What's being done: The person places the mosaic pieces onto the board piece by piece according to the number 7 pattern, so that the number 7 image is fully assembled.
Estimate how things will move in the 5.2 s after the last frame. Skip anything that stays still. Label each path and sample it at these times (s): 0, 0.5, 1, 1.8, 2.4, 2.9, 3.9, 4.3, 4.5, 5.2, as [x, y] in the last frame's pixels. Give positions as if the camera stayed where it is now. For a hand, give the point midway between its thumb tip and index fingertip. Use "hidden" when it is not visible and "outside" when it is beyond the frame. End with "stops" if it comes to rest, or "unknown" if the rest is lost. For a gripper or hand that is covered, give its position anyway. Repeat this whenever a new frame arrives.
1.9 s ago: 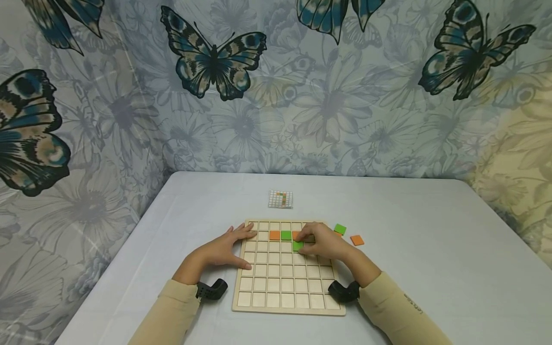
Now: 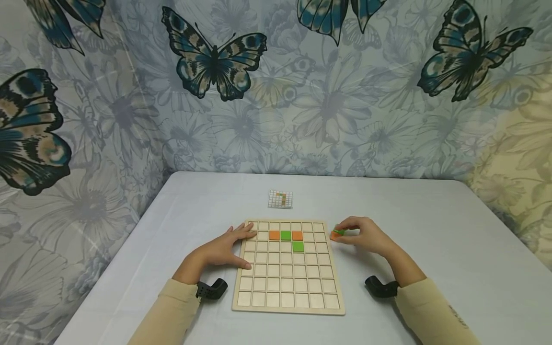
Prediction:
orange square tile: [335, 237] [335, 237] [335, 237] [336, 239] [336, 239] [336, 240] [335, 238] [332, 238] [328, 238] [313, 243]
right hand: [343, 236] [350, 237] [347, 240] [348, 241] [348, 242] [347, 243] [346, 241] [341, 241] [337, 241] [321, 246]

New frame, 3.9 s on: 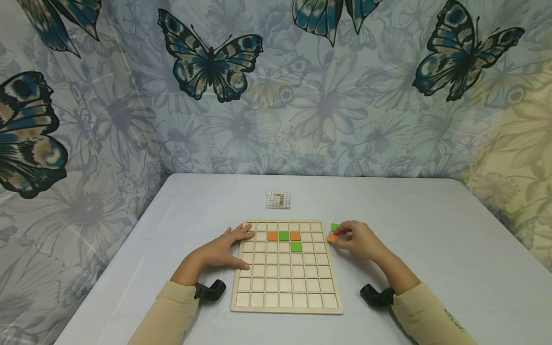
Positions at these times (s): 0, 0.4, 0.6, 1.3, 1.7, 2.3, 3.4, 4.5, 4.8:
orange square tile: [333, 238] [330, 238] [326, 238] [311, 243] [302, 246] [296, 254] stops
right hand: [343, 240] [339, 240] [335, 240] [319, 246] [310, 248] [304, 256] [305, 259] [339, 227] [342, 227]

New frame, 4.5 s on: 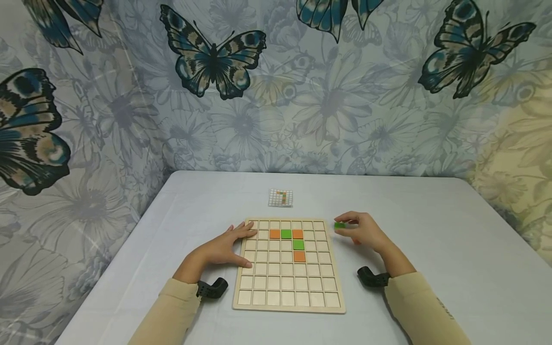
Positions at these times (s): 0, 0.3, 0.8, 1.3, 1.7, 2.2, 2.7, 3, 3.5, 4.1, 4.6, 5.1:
green square tile: [340, 226] [339, 227] [339, 226] [340, 226] [340, 227] [340, 226] [330, 227] [325, 231] [315, 239] [304, 249] [301, 261] [300, 266]
right hand: [342, 226] [345, 226] [348, 227] [348, 227] [348, 228] [348, 228] [339, 229] [333, 233] [323, 241] [312, 253] [308, 264] [307, 270]

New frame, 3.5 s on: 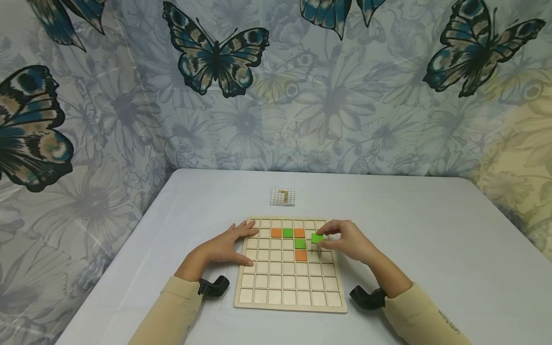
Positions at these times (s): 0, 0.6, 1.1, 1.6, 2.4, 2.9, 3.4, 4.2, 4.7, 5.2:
green square tile: [317, 239] [306, 249] [302, 260] [301, 266] stops
right hand: [325, 241] [314, 252] [310, 263] [309, 270] [309, 272] [327, 245] [351, 232] [364, 236] [366, 241] [367, 240]

